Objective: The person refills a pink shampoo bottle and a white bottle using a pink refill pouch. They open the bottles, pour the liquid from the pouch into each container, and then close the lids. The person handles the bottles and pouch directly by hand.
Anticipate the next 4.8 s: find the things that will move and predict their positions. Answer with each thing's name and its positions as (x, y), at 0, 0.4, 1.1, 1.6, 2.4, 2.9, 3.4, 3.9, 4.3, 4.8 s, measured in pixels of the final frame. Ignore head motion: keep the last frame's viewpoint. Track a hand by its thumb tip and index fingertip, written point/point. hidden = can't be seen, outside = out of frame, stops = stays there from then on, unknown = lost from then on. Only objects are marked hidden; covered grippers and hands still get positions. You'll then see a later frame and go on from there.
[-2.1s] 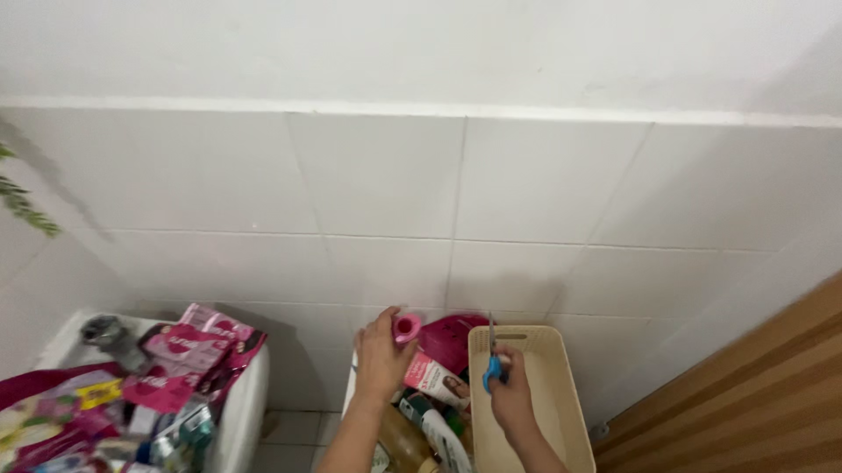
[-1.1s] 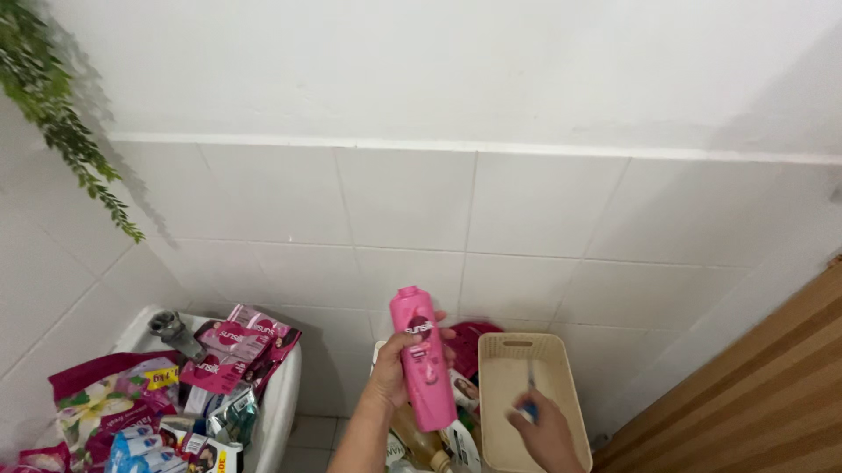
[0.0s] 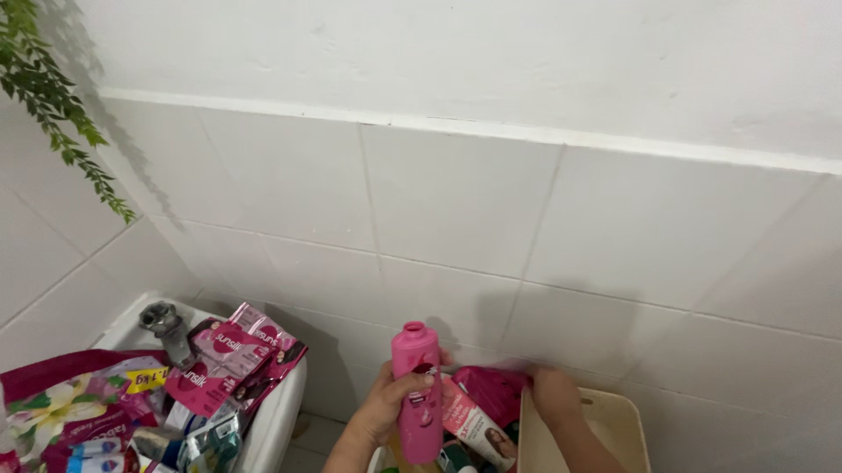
pink shampoo bottle: (418, 393) (417, 389) (430, 392) (493, 428) (548, 420) (503, 367) (488, 355) (445, 340) (429, 325) (403, 324)
pink Sunsilk refill pouch: (492, 392) (483, 381) (526, 395) (589, 430) (680, 452) (615, 375) (588, 350) (530, 324) (514, 307) (487, 303)
beige plastic basket: (585, 439) (585, 439) (585, 439) (585, 439) outside outside outside (542, 435) stops
white Cream Silk tube: (455, 459) (455, 459) (455, 459) (455, 459) (455, 459) (455, 459) (455, 459) (445, 437) (437, 420) (436, 420)
left hand: (427, 380)/(444, 359) (423, 371)/(440, 354) (441, 367)/(460, 354) (506, 387)/(515, 374) (576, 393)/(582, 381) (527, 338)/(531, 326) (507, 328)/(512, 316) (463, 315)/(467, 302) (447, 297)/(451, 285) (420, 297)/(426, 285)
right hand: (527, 379)/(528, 375) (495, 364)/(489, 352) (571, 328)/(572, 331) (655, 430)/(632, 383) outside outside outside (467, 464)/(464, 446) (435, 352)/(424, 342) (454, 402)/(452, 386)

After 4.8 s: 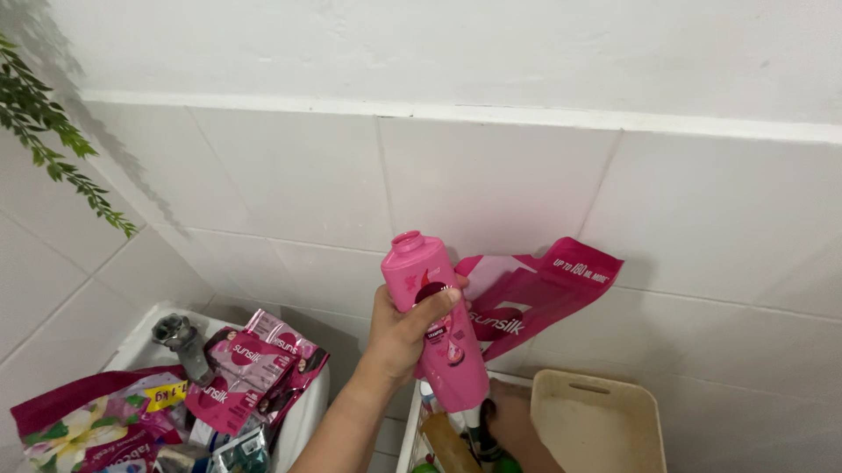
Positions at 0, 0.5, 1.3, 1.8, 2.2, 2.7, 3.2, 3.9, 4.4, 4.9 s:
pink shampoo bottle: (435, 323) (440, 326) (444, 349) (444, 362) (472, 366) (469, 368) (479, 370) (491, 377) (478, 398) (463, 405)
pink Sunsilk refill pouch: (529, 297) (538, 304) (529, 326) (536, 338) (558, 342) (559, 339) (567, 344) (581, 348) (575, 363) (559, 368)
beige plastic basket: (596, 428) (596, 428) (596, 428) outside outside outside outside outside outside outside
dark green round cap: hidden hidden hidden hidden hidden hidden hidden (722, 417) outside outside
white Cream Silk tube: (468, 420) (471, 437) hidden hidden hidden hidden hidden hidden hidden hidden
left hand: (453, 294)/(458, 280) (458, 299)/(461, 283) (458, 317)/(464, 305) (457, 330)/(463, 316) (484, 337)/(486, 322) (481, 338)/(485, 322) (490, 340)/(494, 324) (502, 344)/(505, 328) (492, 363)/(494, 346) (476, 367)/(481, 349)
right hand: (486, 401)/(483, 383) (476, 425)/(476, 407) (557, 415)/(571, 381) (620, 454)/(614, 455) (578, 423)/(567, 418) (563, 443)/(553, 440) (543, 428)/(540, 424) (652, 397)/(673, 387) outside/(606, 459) outside

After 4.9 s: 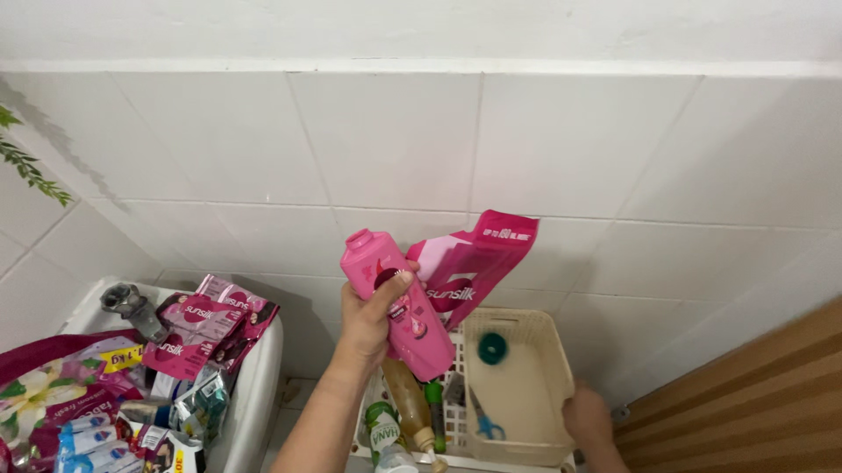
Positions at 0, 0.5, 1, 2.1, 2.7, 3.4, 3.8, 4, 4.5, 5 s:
pink shampoo bottle: (399, 306) (397, 309) (388, 299) (390, 291) (401, 305) (461, 331) (472, 332) (461, 331) (448, 337) (457, 346)
pink Sunsilk refill pouch: (467, 271) (456, 271) (433, 258) (451, 249) (466, 259) (533, 301) (539, 356) (535, 357) (530, 352) (532, 349)
blue-handled scissors: (483, 419) (483, 419) (483, 419) (483, 419) (505, 391) (546, 363) (562, 415) (546, 416) (513, 419) (521, 416)
left hand: (405, 276)/(410, 266) (401, 280)/(408, 269) (392, 272)/(398, 259) (397, 262)/(403, 251) (412, 276)/(416, 264) (478, 311)/(477, 293) (495, 333)/(490, 313) (483, 332)/(479, 308) (470, 341)/(467, 320) (481, 348)/(474, 339)
right hand: (571, 400)/(575, 379) (501, 368)/(515, 337) (423, 378)/(431, 362) (407, 358)/(414, 327) (518, 398)/(518, 394) (551, 321)/(544, 333) (558, 372)/(553, 385) (570, 373)/(579, 368) (519, 435)/(527, 427) (546, 373)/(553, 380)

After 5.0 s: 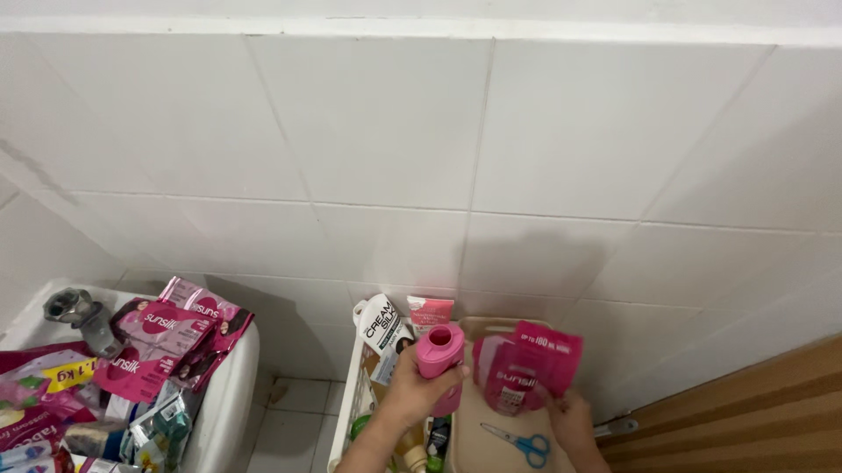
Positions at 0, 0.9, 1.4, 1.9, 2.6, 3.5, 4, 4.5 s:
pink shampoo bottle: (441, 365) (489, 383) stops
pink Sunsilk refill pouch: (524, 369) (594, 380) (589, 438) (625, 453) (620, 427) (621, 408) (622, 410) (604, 392)
left hand: (467, 372)/(459, 360) (512, 403)/(489, 340) (584, 455)/(569, 422) (611, 453)/(595, 421) (585, 427)/(575, 401) (585, 417)/(573, 389) (595, 411)/(581, 385) (587, 395)/(574, 372)
right hand: (537, 389)/(544, 396) (623, 397)/(617, 385) (608, 401)/(607, 390) outside/(629, 446) (618, 430)/(610, 416) (614, 431)/(607, 400) (617, 416)/(618, 398) (605, 396)/(606, 378)

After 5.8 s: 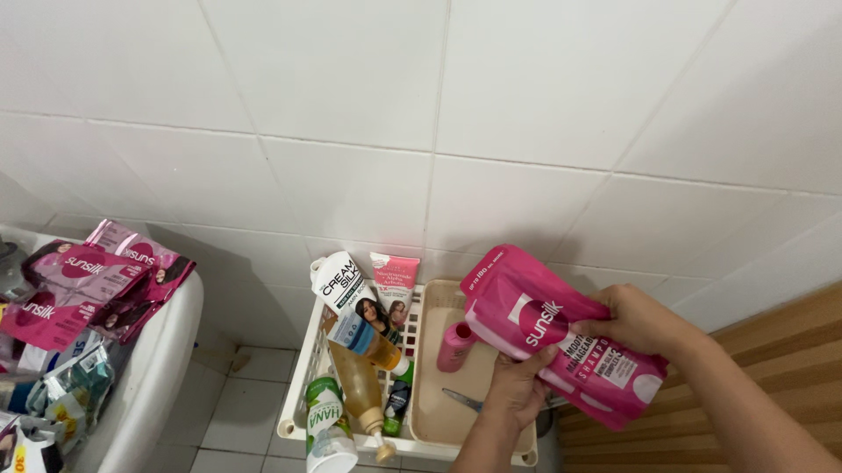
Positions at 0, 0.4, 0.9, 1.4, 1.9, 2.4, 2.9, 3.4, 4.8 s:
left hand: (553, 346)/(540, 327) (555, 344)/(540, 324) (557, 345)/(543, 324) (559, 341)/(544, 322) (556, 339)/(546, 321) (560, 340)/(549, 320) (537, 326)/(532, 313) (532, 323)/(524, 311) (528, 316)/(536, 304)
right hand: (569, 331)/(574, 325) (567, 314)/(577, 307) (562, 310)/(576, 307) (566, 308)/(574, 301) (566, 308)/(585, 307) (564, 307)/(585, 305) (563, 307)/(586, 307) (561, 308)/(581, 307) (557, 301)/(581, 296)

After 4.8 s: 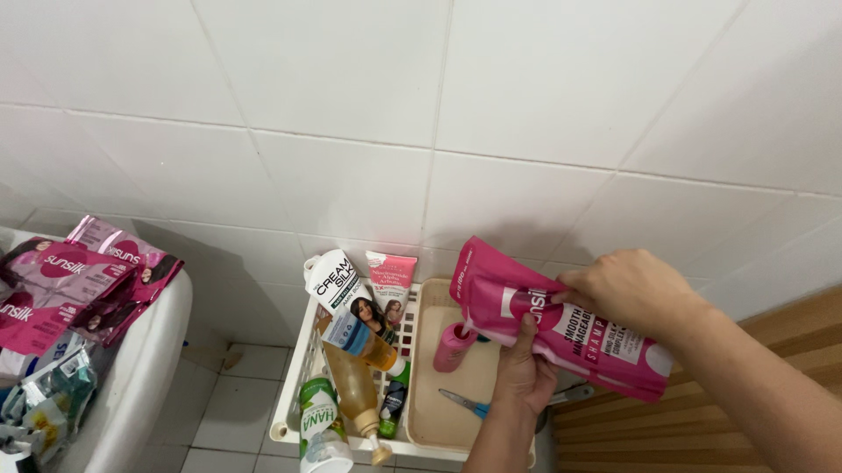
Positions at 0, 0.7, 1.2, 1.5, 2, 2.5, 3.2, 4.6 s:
pink Sunsilk refill pouch: (558, 323) (555, 317) (556, 314) (559, 311) (559, 304) (556, 305) (554, 305) (542, 305)
right hand: (558, 301)/(582, 296) (551, 294)/(576, 278) (575, 292)/(598, 271) (630, 347)/(668, 252) (614, 326)/(638, 281) (613, 319)/(629, 289) (615, 325)/(628, 292) (537, 294)/(593, 285)

